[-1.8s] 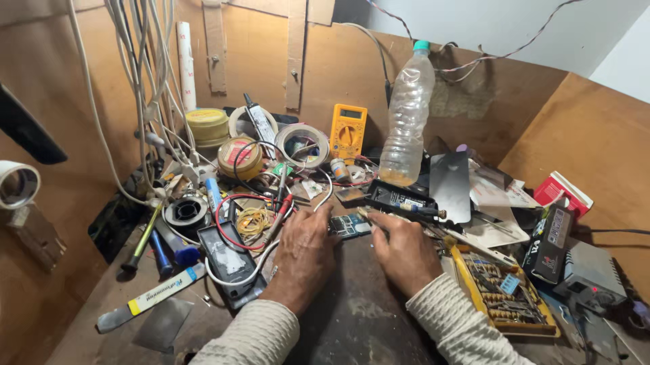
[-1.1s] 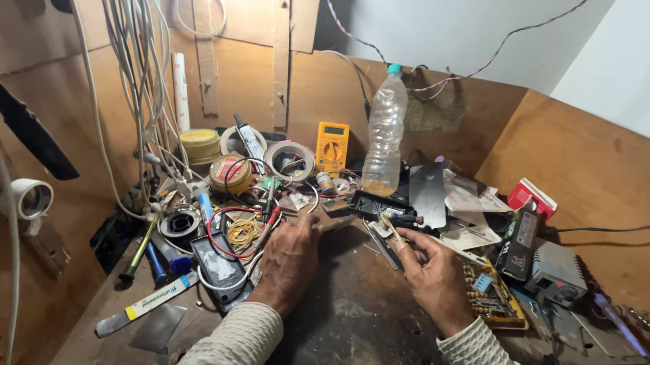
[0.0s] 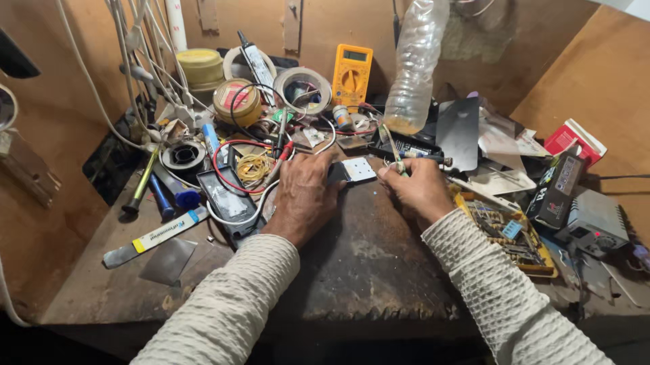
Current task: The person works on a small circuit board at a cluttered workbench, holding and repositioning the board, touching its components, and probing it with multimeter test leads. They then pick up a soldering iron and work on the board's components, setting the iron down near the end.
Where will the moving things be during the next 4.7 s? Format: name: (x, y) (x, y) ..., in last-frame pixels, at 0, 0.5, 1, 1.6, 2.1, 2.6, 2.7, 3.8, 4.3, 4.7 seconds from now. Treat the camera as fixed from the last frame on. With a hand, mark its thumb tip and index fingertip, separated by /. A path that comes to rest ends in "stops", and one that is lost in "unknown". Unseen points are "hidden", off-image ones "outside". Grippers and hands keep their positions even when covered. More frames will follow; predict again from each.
white and green toothbrush: (400, 165) (391, 165) (397, 165) (396, 165) (393, 164) (390, 164) (391, 165) (367, 162) (396, 168) (375, 182)
left hand: (342, 184)/(336, 154) (337, 186)/(334, 149) (337, 189)/(335, 154) (336, 188)/(334, 154) (337, 189)/(332, 154) (338, 190)/(333, 156) (337, 190)/(333, 155) (349, 197)/(350, 153) (339, 192)/(347, 158) (337, 190)/(344, 160)
right hand: (381, 170)/(383, 183) (377, 170)/(379, 179) (386, 173)/(384, 183) (382, 171)/(382, 184) (371, 178)/(376, 183) (371, 176)/(380, 178) (372, 175)/(381, 179) (354, 171)/(358, 167) (398, 168)/(393, 186) (379, 192)/(374, 179)

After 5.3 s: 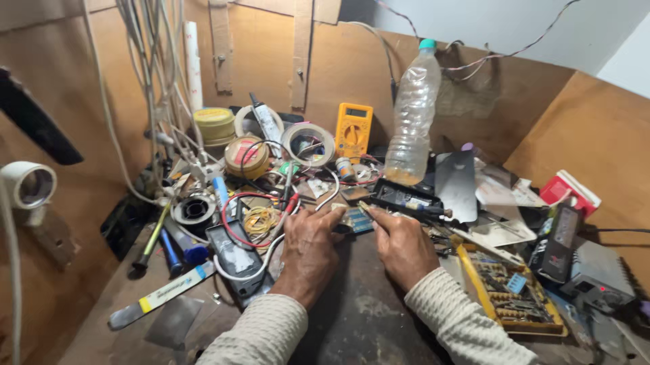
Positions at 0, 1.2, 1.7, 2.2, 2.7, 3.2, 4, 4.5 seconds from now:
white and green toothbrush: (376, 216) (381, 232) (436, 219) (435, 252) stops
left hand: (338, 236)/(345, 208) (339, 233)/(341, 210) (339, 236)/(336, 193) (338, 241)/(321, 182) (337, 238)/(321, 183) (336, 238)/(322, 184) (341, 222)/(337, 188) (354, 228)/(353, 208)
right hand: (373, 222)/(368, 207) (379, 242)/(371, 224) (431, 220)/(442, 211) (372, 228)/(375, 197) (351, 248)/(357, 207) (357, 236)/(363, 199) (379, 222)/(375, 212) (380, 222)/(373, 213)

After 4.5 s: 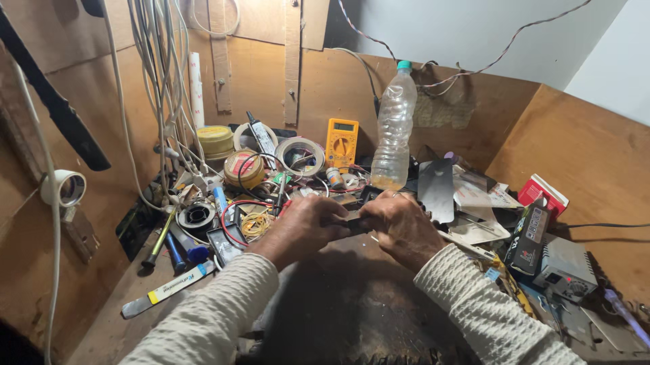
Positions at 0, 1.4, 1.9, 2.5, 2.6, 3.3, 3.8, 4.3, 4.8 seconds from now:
small blue phone circuit board: (353, 225) (318, 223) (339, 246) (337, 228) (329, 220) stops
left hand: (345, 233)/(345, 215) (322, 214)/(318, 211) (335, 228)/(336, 231) (330, 225)/(328, 215) (328, 218)/(328, 209) (323, 221)/(320, 201) (322, 225)/(318, 206) stops
right hand: (369, 227)/(362, 219) (334, 231)/(335, 232) (347, 225)/(342, 209) (347, 219)/(347, 216) (344, 231)/(341, 226) (378, 212)/(382, 208) (406, 222)/(410, 220) (394, 225)/(406, 225) (391, 228)/(402, 229)

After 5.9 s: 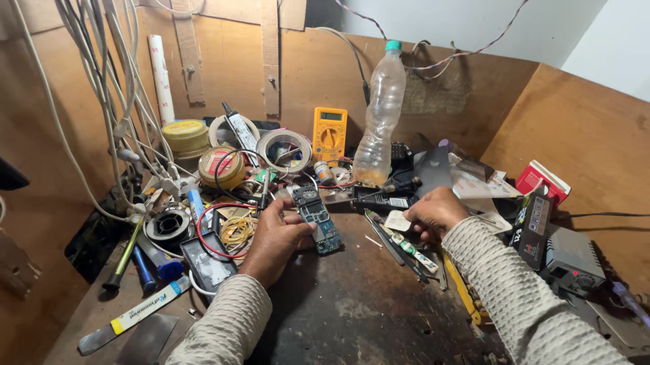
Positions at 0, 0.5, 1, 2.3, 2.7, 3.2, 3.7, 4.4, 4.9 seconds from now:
small whitish square shield cover: (398, 221) (375, 227) (365, 244) (376, 248) (382, 252) (381, 256) (367, 236) (336, 222) (324, 219)
left hand: (312, 224)/(304, 204) (314, 213)/(308, 202) (316, 218)/(313, 201) (309, 204)/(311, 206) (308, 205)/(309, 201) (307, 200)/(309, 196) stops
right hand: (408, 215)/(413, 218) (381, 223)/(377, 215) (369, 237)/(369, 224) (373, 261)/(375, 235) (376, 266)/(388, 252) (371, 270)/(386, 247) (359, 247)/(373, 227) (326, 231)/(345, 218) (313, 225)/(334, 215)

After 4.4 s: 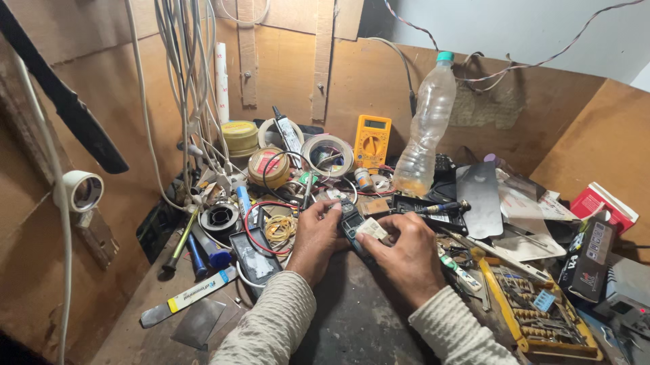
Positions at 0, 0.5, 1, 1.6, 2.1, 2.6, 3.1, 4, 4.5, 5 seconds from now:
small blue phone circuit board: (354, 229) (354, 222) (356, 223) (361, 235) (357, 227) (360, 237) (362, 240) (365, 237) stops
small whitish square shield cover: (372, 230) (360, 226) (359, 227) (357, 227) (358, 227) (356, 227) (360, 231) (365, 230) stops
left hand: (337, 205)/(344, 204) (339, 207)/(345, 204) (339, 208)/(345, 204) (340, 207)/(344, 203) (341, 212)/(343, 205) (343, 209)/(347, 202) (350, 210)/(354, 217) (359, 226)/(366, 214) (354, 217)/(360, 210) (358, 227)/(361, 209)
right hand: (361, 238)/(380, 226) (348, 231)/(370, 223) (348, 233)/(371, 224) (354, 259)/(366, 220) (354, 258)/(349, 227) (380, 219)/(380, 216) (372, 228)/(371, 226) (376, 222)/(376, 222) (377, 229)/(374, 225) (373, 235)/(372, 229)

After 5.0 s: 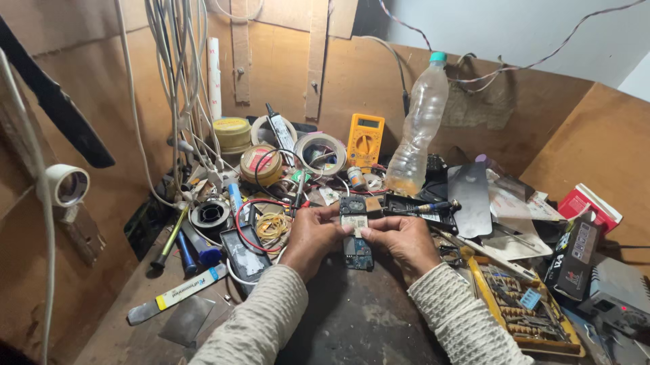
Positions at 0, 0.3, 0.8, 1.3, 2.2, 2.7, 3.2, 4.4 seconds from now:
left hand: (350, 226)/(353, 208) (348, 220)/(351, 216) (351, 220)/(352, 221) (350, 223)/(350, 226) (340, 220)/(339, 221) (341, 222)/(342, 227) (342, 224)/(343, 227) (343, 219)/(342, 221)

